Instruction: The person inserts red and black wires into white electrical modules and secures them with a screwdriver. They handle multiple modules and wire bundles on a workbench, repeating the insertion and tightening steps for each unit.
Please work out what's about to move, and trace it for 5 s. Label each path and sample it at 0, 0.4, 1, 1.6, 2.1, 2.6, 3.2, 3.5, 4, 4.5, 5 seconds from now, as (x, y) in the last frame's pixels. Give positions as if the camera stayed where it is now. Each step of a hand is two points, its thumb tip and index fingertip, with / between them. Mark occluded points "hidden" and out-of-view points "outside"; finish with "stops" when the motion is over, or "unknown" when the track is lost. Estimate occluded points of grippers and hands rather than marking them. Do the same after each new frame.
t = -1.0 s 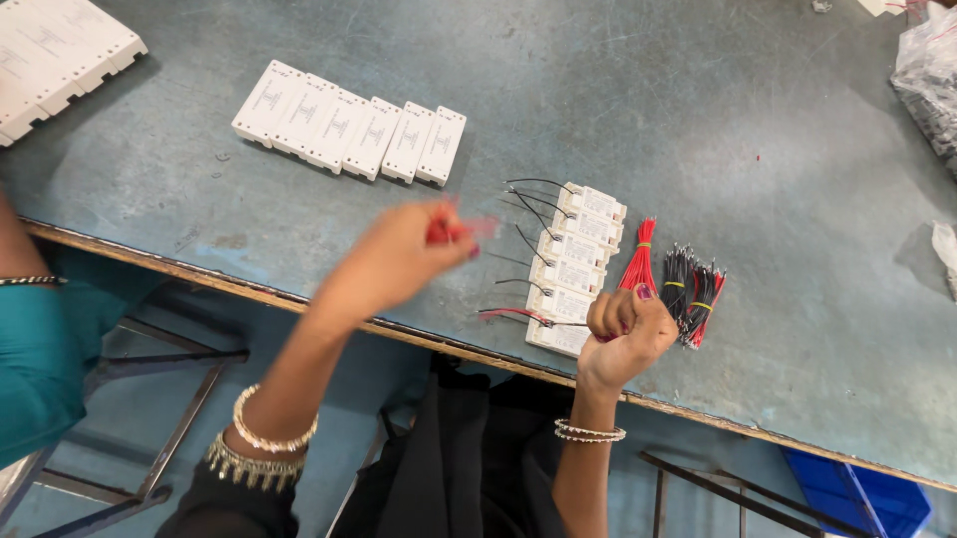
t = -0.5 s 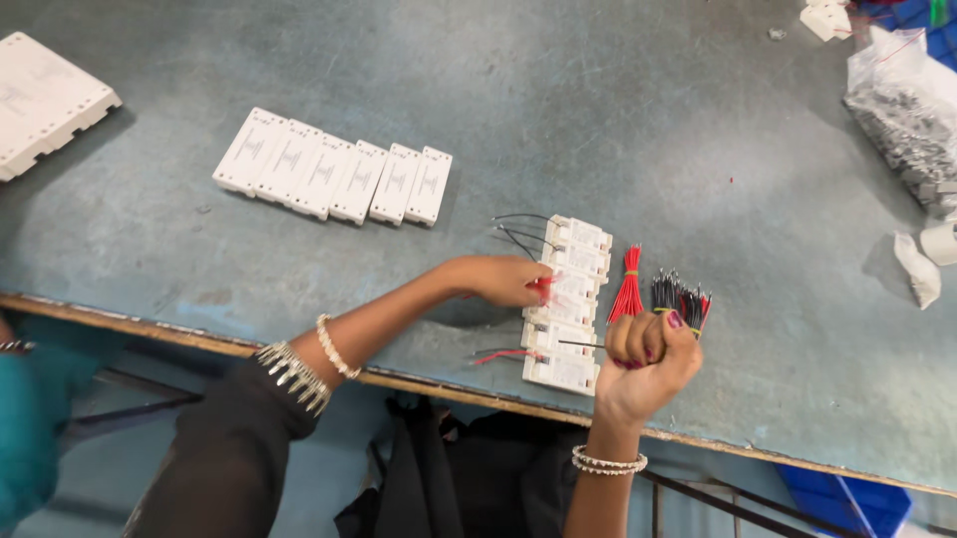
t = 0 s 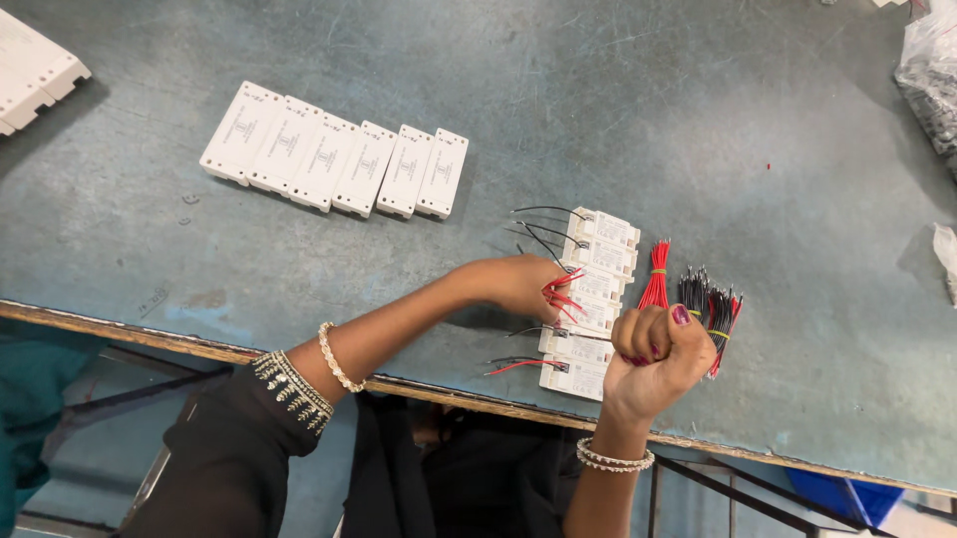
screwdriver: (610, 339) (602, 336) (597, 331) (605, 337) (617, 306) (604, 296) (602, 298) (603, 299) (610, 293) (617, 271) (611, 269)
small bunch of loose red wires: (559, 293) (561, 293) (561, 298) (550, 264) (557, 261) (558, 260) (560, 274) (560, 276) (547, 197) (551, 242) (554, 241)
left hand: (553, 327)/(541, 308) (552, 325)/(533, 309) (547, 331)/(539, 313) (550, 282)/(541, 296) (559, 281)/(550, 266) (552, 288)/(547, 277) (552, 294)/(546, 283) (557, 298)/(551, 279) (551, 202)/(555, 202) (552, 252)/(543, 243) (553, 257)/(542, 247)
right hand: (686, 314)/(666, 359) (668, 309)/(654, 354) (656, 303)/(647, 348) (674, 310)/(659, 353) (692, 276)/(673, 321) (667, 263)/(655, 307) (667, 266)/(657, 310) (669, 266)/(659, 311) (685, 253)/(669, 297) (690, 232)/(672, 278) (679, 228)/(664, 276)

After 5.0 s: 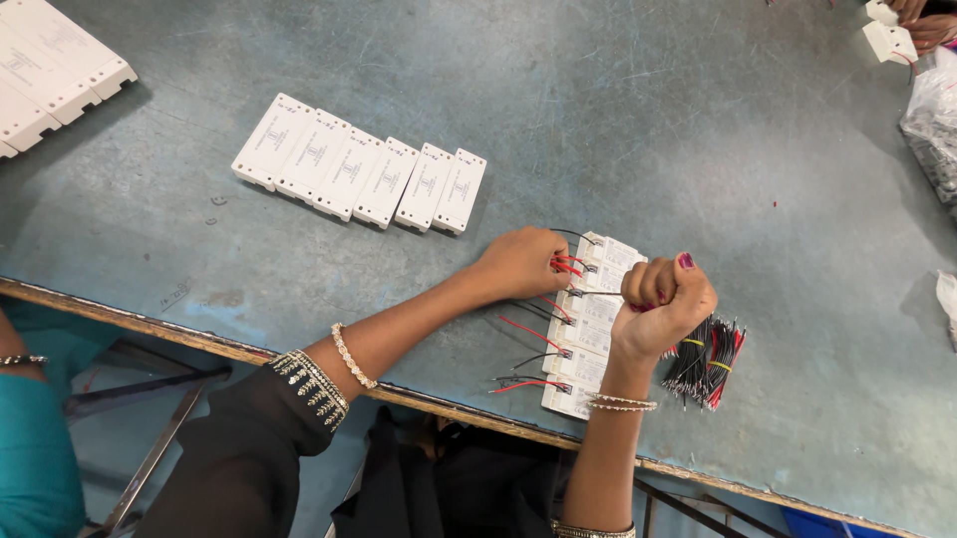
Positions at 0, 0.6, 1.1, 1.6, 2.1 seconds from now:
screwdriver: (622, 294) (616, 295) (617, 294) (617, 299) (629, 272)
small bunch of loose red wires: (565, 265) (561, 268) (564, 278) (549, 232) (571, 228)
left hand: (564, 280)/(553, 270) (564, 286)/(553, 272) (562, 290)/(555, 280) (550, 227)/(554, 242) (574, 232)/(569, 230)
right hand: (689, 259)/(673, 304) (674, 257)/(664, 300) (677, 257)/(667, 299) (673, 259)/(659, 298) (686, 222)/(675, 264)

